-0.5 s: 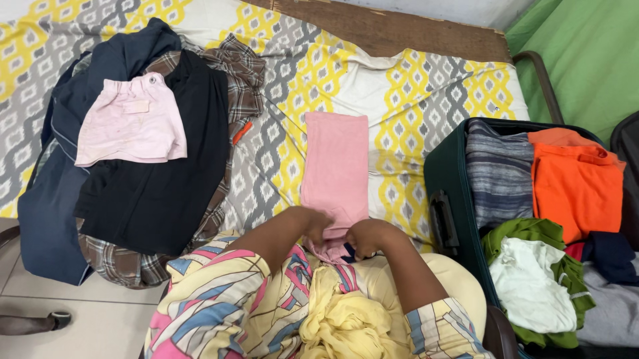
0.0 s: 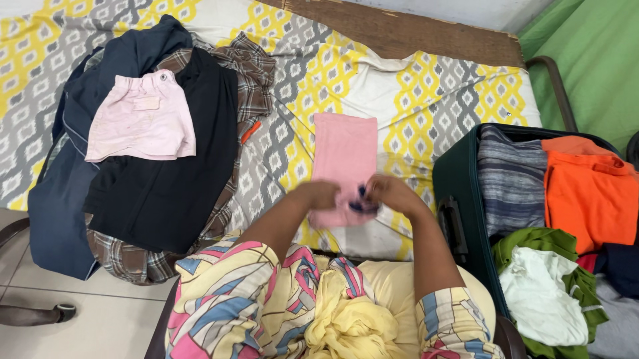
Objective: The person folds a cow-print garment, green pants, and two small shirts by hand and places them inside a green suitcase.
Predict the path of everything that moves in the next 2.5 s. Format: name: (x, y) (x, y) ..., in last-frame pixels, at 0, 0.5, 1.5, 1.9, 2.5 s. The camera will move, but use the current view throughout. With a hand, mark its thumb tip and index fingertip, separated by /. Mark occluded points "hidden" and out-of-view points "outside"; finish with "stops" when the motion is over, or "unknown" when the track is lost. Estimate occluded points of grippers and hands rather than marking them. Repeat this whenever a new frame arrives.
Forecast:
small pink shirt: (344, 170) (341, 162) (338, 204) (337, 209) (342, 192)
left hand: (333, 205)/(339, 181) (310, 184)/(309, 170) (302, 196)/(302, 186) (305, 202)/(310, 184) (300, 213)/(296, 186)
right hand: (367, 198)/(369, 190) (328, 220)/(328, 185) (347, 179)/(348, 172) (351, 204)/(353, 192) (322, 232)/(325, 191)

